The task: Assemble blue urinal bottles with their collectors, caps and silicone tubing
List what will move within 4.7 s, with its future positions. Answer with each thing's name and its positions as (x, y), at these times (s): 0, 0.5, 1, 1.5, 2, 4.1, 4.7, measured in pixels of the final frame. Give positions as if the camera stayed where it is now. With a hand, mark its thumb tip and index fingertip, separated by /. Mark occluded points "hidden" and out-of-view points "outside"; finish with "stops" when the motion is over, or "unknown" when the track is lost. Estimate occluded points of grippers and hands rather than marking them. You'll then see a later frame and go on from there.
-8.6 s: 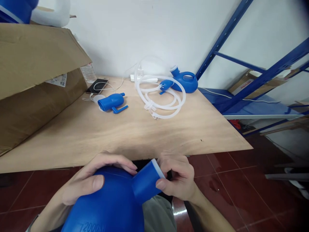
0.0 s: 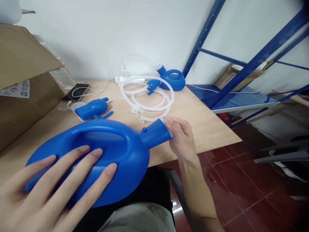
large blue urinal bottle: (97, 161) (138, 149) (196, 129) (167, 116) (173, 113) (178, 110) (178, 110)
blue collector cup with handle: (92, 110) (92, 110) (92, 110) (95, 108) (93, 100) (133, 106) (134, 111)
white collector rim ring: hidden hidden hidden hidden hidden (97, 115) (127, 101)
right hand: (163, 116)/(167, 135) (187, 124)/(193, 138) (209, 122)/(230, 142) (160, 135)/(151, 131) (160, 112)/(158, 100) (139, 107)/(132, 111) (136, 113)/(129, 101)

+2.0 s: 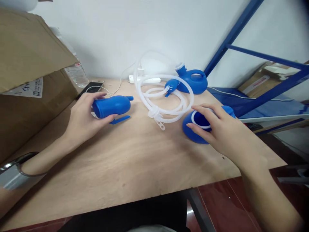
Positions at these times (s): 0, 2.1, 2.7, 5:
large blue urinal bottle: (205, 125) (212, 123) stops
blue collector cup with handle: (112, 106) (167, 119) (165, 125) (163, 129)
white collector rim ring: hidden (111, 119) (150, 108) (147, 116)
left hand: (117, 111)/(107, 95) (117, 121)/(116, 117) (153, 110)/(154, 105) unknown
right hand: (189, 124)/(189, 108) (164, 116)/(153, 119) (159, 123)/(150, 107) (165, 119)/(149, 108)

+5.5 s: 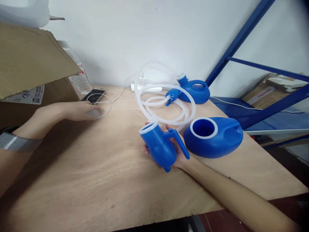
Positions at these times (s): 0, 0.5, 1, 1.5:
translucent cap with strap: (93, 113) (125, 121) (143, 130) (153, 122)
left hand: (102, 116)/(102, 111) (137, 113)/(128, 121) (146, 113)/(146, 129) (151, 122)/(155, 121)
right hand: (162, 124)/(145, 124) (162, 120)/(147, 124) (154, 130)/(144, 122) (162, 126)/(149, 113)

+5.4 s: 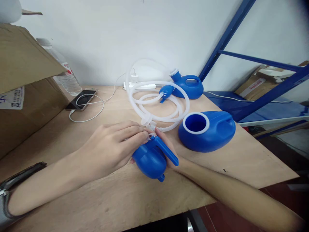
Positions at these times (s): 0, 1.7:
right hand: (148, 125)/(135, 132) (158, 131)/(140, 130)

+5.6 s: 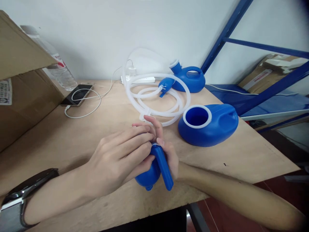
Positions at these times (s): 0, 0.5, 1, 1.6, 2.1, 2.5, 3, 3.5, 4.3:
blue collector cup with handle: (151, 170) (150, 174) (148, 174) (145, 174) (129, 148) (130, 151) (129, 157) (131, 160) (125, 143)
translucent cap with strap: hidden (141, 131) (134, 135) (130, 133) (117, 113) (119, 116) (124, 118) (125, 119) hidden
left hand: (154, 156)/(153, 151) (155, 160)/(151, 160) (149, 161)/(149, 163) (147, 166)/(145, 167) (129, 140)/(135, 139) (133, 142)/(134, 143) (134, 153)/(136, 150) (131, 150)/(138, 147) (137, 141)/(137, 130)
right hand: (159, 139)/(144, 117) (158, 149)/(136, 120) unknown

